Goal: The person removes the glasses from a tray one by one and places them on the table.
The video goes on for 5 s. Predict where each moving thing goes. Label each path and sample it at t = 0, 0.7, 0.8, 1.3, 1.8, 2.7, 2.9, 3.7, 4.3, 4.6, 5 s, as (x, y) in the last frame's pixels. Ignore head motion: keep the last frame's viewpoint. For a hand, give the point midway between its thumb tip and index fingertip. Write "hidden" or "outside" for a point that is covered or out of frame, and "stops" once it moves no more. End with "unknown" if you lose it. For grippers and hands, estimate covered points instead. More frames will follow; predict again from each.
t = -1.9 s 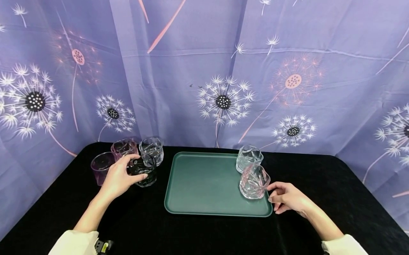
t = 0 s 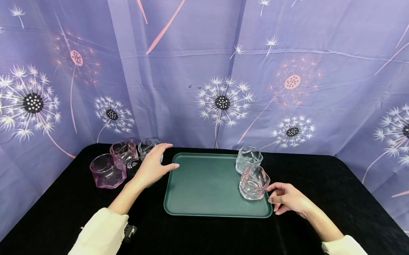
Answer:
left hand: (177, 155) (196, 155) (198, 155) (214, 157) (227, 156) (243, 155) (245, 155) (249, 155) (248, 157) (245, 160) (245, 160)

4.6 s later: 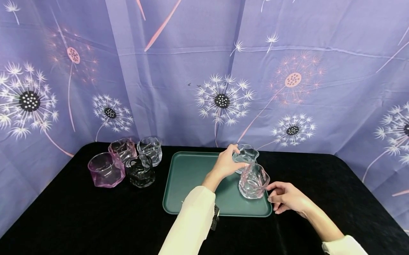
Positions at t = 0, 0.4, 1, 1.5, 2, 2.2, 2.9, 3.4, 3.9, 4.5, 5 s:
clear faceted glass: (245, 157) (244, 157) (245, 157) (244, 157) (244, 157) (244, 157) (244, 157) (241, 158) (239, 160) (232, 161) (223, 163)
left hand: (245, 159) (245, 159) (245, 153) (246, 153) (245, 154) (245, 154) (246, 152) (243, 153) (243, 154) (236, 154) (227, 157)

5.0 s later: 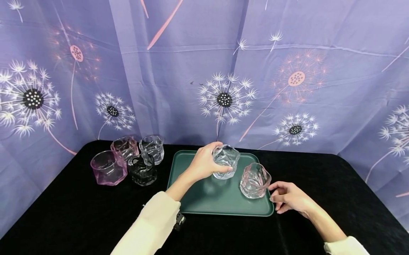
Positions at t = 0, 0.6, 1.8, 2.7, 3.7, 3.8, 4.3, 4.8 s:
clear faceted glass: (225, 162) (208, 177) (127, 196) (92, 197) stops
left hand: (229, 157) (213, 172) (127, 192) (91, 189) (85, 183) (86, 180) (113, 174) (156, 168)

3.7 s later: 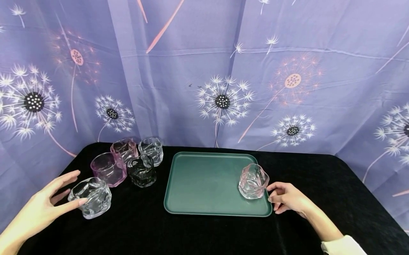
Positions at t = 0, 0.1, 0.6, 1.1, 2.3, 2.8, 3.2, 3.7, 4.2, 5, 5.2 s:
pale pink faceted glass: (254, 181) (254, 181) (254, 181) (254, 181) (254, 181) (254, 181) (255, 182) (254, 181) (251, 183) (230, 182) (224, 182)
left hand: (85, 184) (86, 182) (112, 175) (155, 169) (246, 175) (259, 175) (261, 175) (261, 176) (257, 178) (236, 177) (230, 176)

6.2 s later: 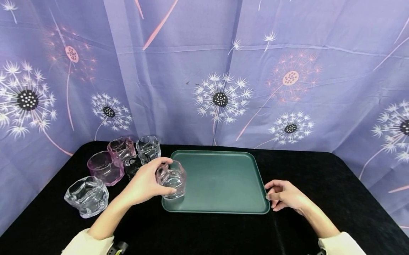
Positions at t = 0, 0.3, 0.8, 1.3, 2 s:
pale pink faceted glass: (171, 180) (148, 186) (128, 196) (124, 195) (124, 195)
left hand: (176, 176) (153, 182) (134, 192) (130, 191) (129, 189)

